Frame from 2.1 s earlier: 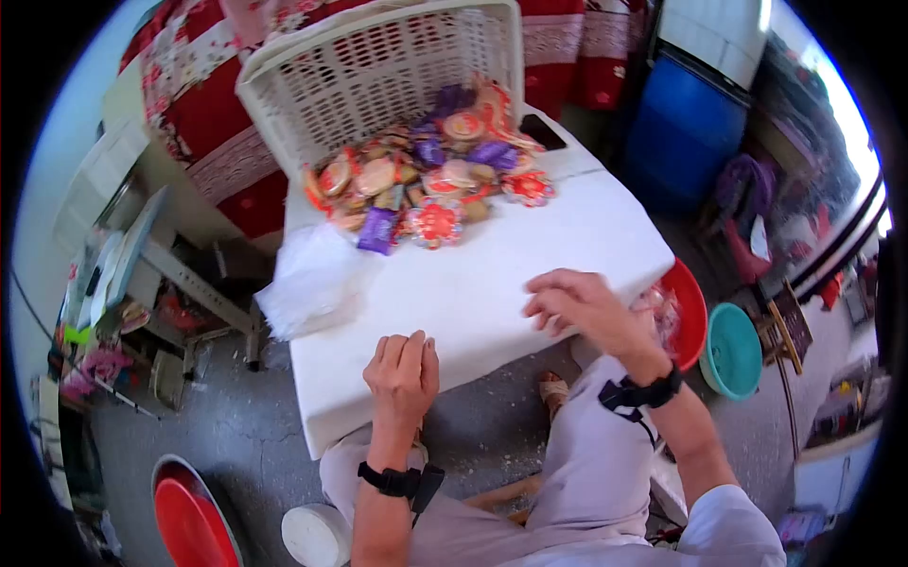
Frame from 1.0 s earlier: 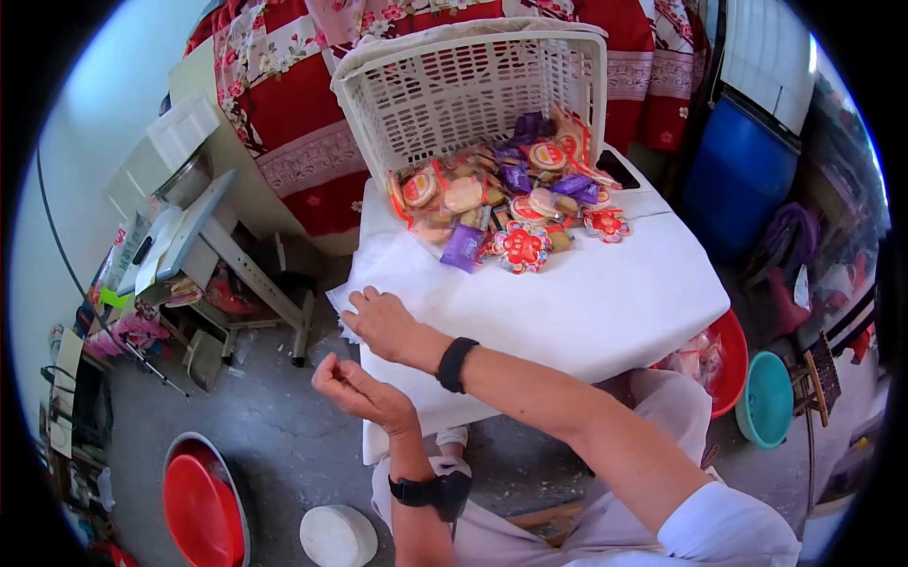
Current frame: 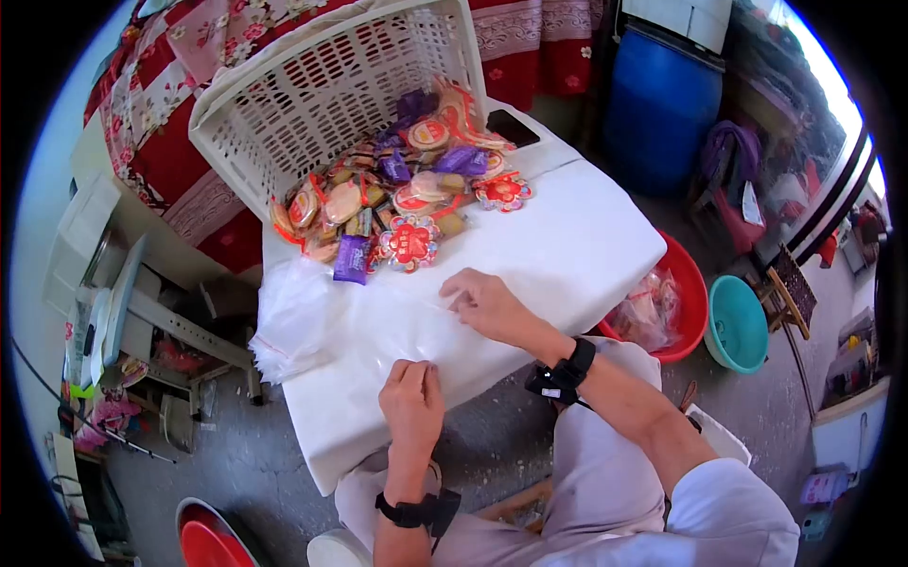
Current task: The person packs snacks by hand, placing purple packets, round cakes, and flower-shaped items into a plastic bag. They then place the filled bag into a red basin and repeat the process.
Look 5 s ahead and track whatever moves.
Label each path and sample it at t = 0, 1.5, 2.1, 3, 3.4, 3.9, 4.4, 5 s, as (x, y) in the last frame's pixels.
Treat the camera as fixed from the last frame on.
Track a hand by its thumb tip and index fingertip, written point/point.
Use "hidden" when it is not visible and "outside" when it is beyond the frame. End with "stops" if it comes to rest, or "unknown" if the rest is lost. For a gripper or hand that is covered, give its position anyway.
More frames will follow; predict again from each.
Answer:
clear plastic zip bag: (397, 323) (398, 333) (394, 327) (413, 330) (407, 332) (411, 326) (404, 341) (395, 346)
purple snack packet: (463, 162) (463, 162) (463, 162) (463, 162) (447, 171) (485, 237) (471, 360) (402, 345)
purple snack packet: hidden hidden hidden hidden hidden (498, 208) (475, 238) (475, 238)
red flower-shaped snack pack: (409, 242) (409, 242) (404, 243) (499, 254) stops
left hand: (432, 368)/(429, 366) (439, 366)/(438, 353) (448, 360)/(443, 354) (443, 357)/(439, 355) (442, 358)/(439, 355) (442, 362)/(434, 354) (433, 363)/(429, 362) (441, 369)/(441, 365)
right hand: (460, 305)/(449, 294) (461, 321)/(469, 318) (412, 246)/(425, 214) (493, 180)/(499, 163) (459, 176)/(458, 163) (498, 222)/(501, 223) (482, 355)/(491, 366) (460, 325)/(432, 349)

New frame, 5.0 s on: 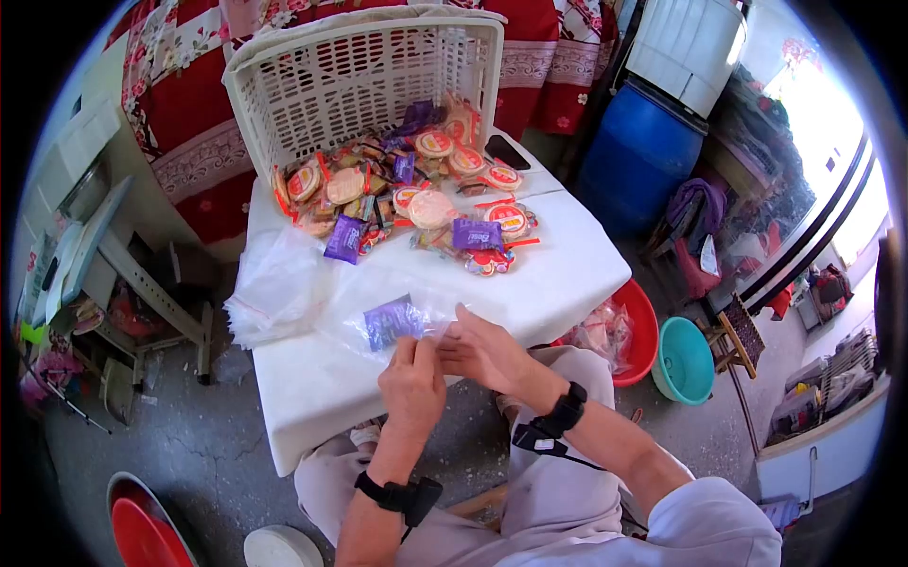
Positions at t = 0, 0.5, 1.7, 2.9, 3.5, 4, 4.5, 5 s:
clear plastic zip bag: (390, 319) (386, 316) (390, 310) (372, 315) (362, 313) (362, 310) (371, 309) (378, 312)
purple snack packet: (393, 322) (376, 293) (362, 288) (352, 292) stops
purple snack packet: (477, 234) (477, 234) (471, 231) (384, 319) (351, 326) stops
purple snack packet: (345, 238) (345, 238) (345, 238) (345, 238) (345, 238) (341, 240) (376, 231) (447, 335)
left hand: (432, 346)/(432, 342) (425, 349)/(426, 339) (417, 343)/(417, 331) (413, 343)/(411, 327) (403, 347)/(391, 325) (406, 352)/(394, 337) (405, 345)/(400, 335) (412, 340)/(406, 323)
right hand: (458, 305)/(423, 327) (423, 291)/(396, 309) (479, 239)/(476, 214) (419, 326)/(417, 309) (424, 316)/(419, 321) (337, 239)/(357, 223) (382, 223)/(398, 228) (462, 325)/(465, 332)

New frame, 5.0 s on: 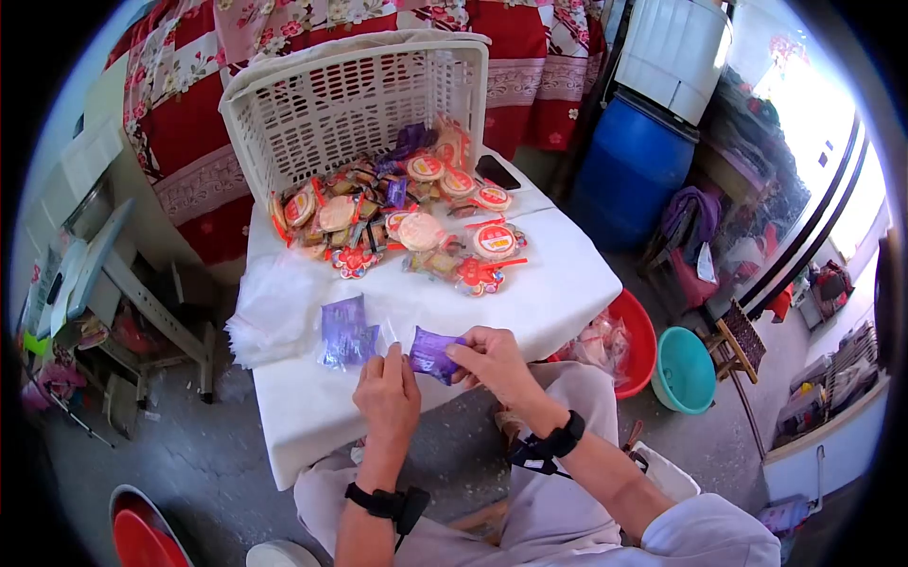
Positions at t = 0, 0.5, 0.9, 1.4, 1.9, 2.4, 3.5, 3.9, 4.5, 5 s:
clear plastic zip bag: (369, 333) (375, 338) (374, 340) (374, 346) (441, 385) (568, 392) (614, 350) stops
purple snack packet: (343, 318) (343, 318) (346, 316) (359, 314) (431, 352) (578, 355) hidden hidden hidden hidden
purple snack packet: (349, 347) (347, 349) (349, 348) (360, 348) (430, 387) (569, 390) hidden hidden hidden hidden
purple snack packet: (436, 354) (388, 341) (395, 344) (403, 347) (481, 386) (607, 395) hidden hidden hidden hidden
clear plastic zip bag: hidden hidden hidden hidden hidden hidden hidden (271, 311) (319, 310) (376, 323)
left hand: (402, 359)/(396, 344) (411, 363)/(404, 346) (419, 386)/(410, 362) (413, 390)/(415, 376) (488, 424)/(494, 415) (536, 463)/(538, 443) (373, 364)/(373, 364) (290, 358)/(299, 367) (327, 361)/(315, 340) (402, 369)/(401, 359)
right hand: (450, 344)/(453, 351) (418, 358)/(418, 373) (422, 363)/(433, 380) (435, 330)/(445, 328) (495, 375)/(470, 379) (630, 391)/(604, 377) (431, 319)/(422, 320) (267, 312)/(283, 298) (354, 325)/(358, 323) (411, 325)/(417, 326)

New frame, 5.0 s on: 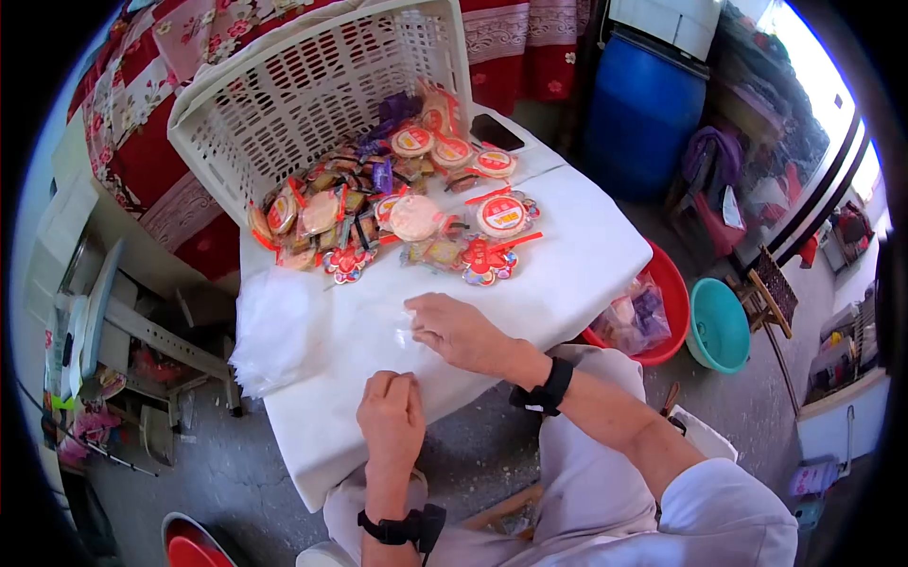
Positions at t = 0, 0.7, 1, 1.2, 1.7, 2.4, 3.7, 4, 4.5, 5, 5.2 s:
clear plastic zip bag: (376, 337) (393, 336) (396, 355) (402, 353) (396, 349) (387, 356) (374, 352) (367, 348) (372, 347) (367, 348) (362, 346)
round cake in red-edged wrapper: (502, 214) (502, 214) (502, 214) (501, 214) (477, 268) (440, 368) (361, 356) (355, 353) stops
round cake in red-edged wrapper: (414, 217) (414, 217) (414, 217) (414, 217) (414, 217) (414, 217) (414, 217) (414, 217) (411, 216) (431, 224) (452, 336)
left hand: (413, 383)/(410, 373) (375, 368)/(375, 371) (437, 372)/(430, 362) (438, 374)/(435, 362) (422, 365)/(420, 364) (411, 359)/(410, 353) (434, 370)/(436, 358) (419, 370)/(421, 358) (424, 375)/(405, 354) (416, 375)/(406, 363) (404, 374)/(399, 366)
right hand: (415, 334)/(423, 333) (449, 351)/(462, 347) (459, 332)/(477, 327) (520, 223)/(540, 230) (528, 249)/(526, 256) (470, 347)/(480, 349) (440, 332)/(413, 344) (435, 302)/(400, 340) (408, 224)/(416, 212) (441, 218)/(449, 231) (467, 324)/(465, 331)

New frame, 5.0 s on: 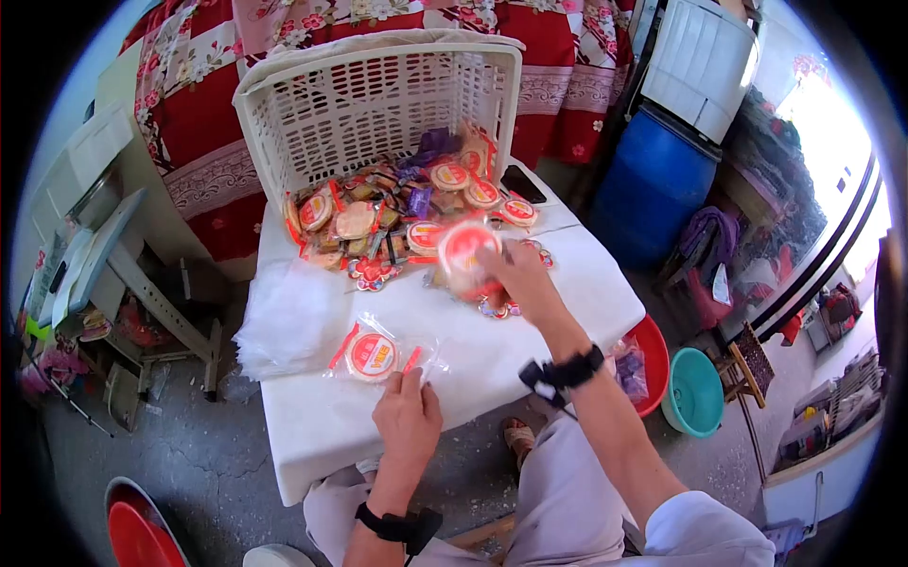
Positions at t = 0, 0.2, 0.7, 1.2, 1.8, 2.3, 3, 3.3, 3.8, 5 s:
clear plastic zip bag: (386, 352) (381, 349) (382, 351) (389, 360) (384, 364) (398, 372) (633, 402) (642, 375) (606, 376) (606, 376)
round cake in red-edged wrapper: (372, 354) (373, 353) (370, 352) (366, 362) (356, 364) (387, 367) (637, 379) (636, 359) hidden hidden
round cake in red-edged wrapper: (467, 252) (469, 354) (459, 385) (422, 372) (389, 372) (407, 373) (647, 404) (648, 373) hidden hidden
left hand: (426, 385)/(419, 373) (417, 381)/(414, 373) (419, 370)/(418, 366) (435, 379)/(434, 368) (449, 413)/(440, 386) (431, 412)/(439, 393) (539, 473)/(535, 445) (488, 419)/(474, 389) (451, 397)/(444, 374) (351, 383)/(335, 363)
right hand: (481, 248)/(482, 262) (488, 343)/(482, 351) (475, 376)/(476, 363) (454, 358)/(439, 354) (450, 336)/(453, 331) (457, 338)/(456, 350) (664, 420)/(657, 403) (675, 384)/(671, 379) (613, 363)/(603, 363) (353, 338)/(355, 332)

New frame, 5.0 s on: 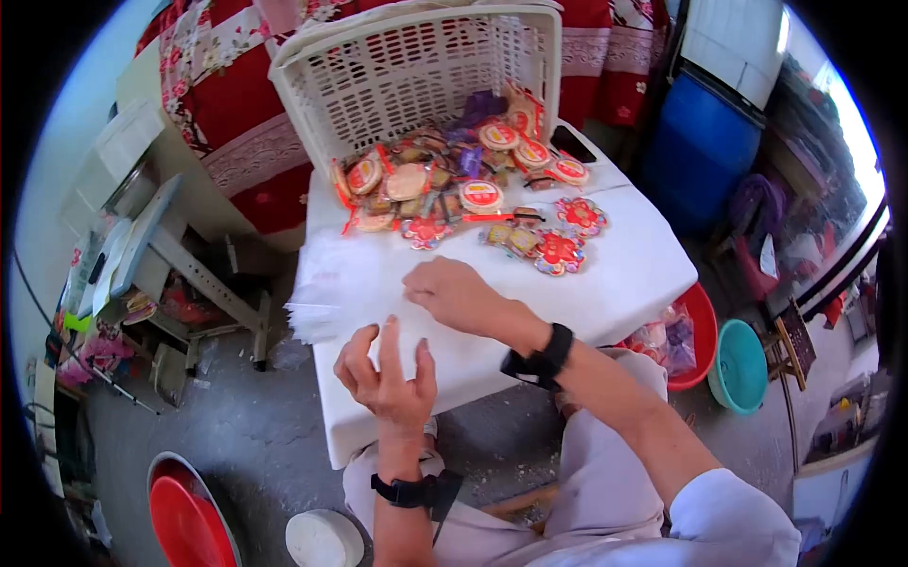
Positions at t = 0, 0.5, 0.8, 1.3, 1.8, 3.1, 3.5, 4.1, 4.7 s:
clear plastic zip bag: (372, 283) (467, 290) (478, 300) (469, 298) (461, 292) (468, 297) stops
small brown wrapped biscuit: (522, 240) (522, 240) (522, 240) (522, 240) (522, 240) (534, 328) (524, 328) (497, 325) (467, 282)
left hand: (409, 339)/(393, 318) (472, 333)/(470, 330) (493, 331)/(492, 326) (464, 334)/(466, 321) (473, 341)/(478, 319) (491, 323)/(489, 311) (507, 324)/(507, 308) (490, 328)/(491, 308) (499, 340)/(503, 316)
right hand: (410, 296)/(411, 290) (526, 281)/(527, 292) (504, 318)/(512, 332) (509, 335)/(527, 329) (518, 317)/(512, 298) (534, 321)/(525, 323) (526, 313)/(530, 312) (512, 364)/(503, 346) (471, 336)/(470, 304)

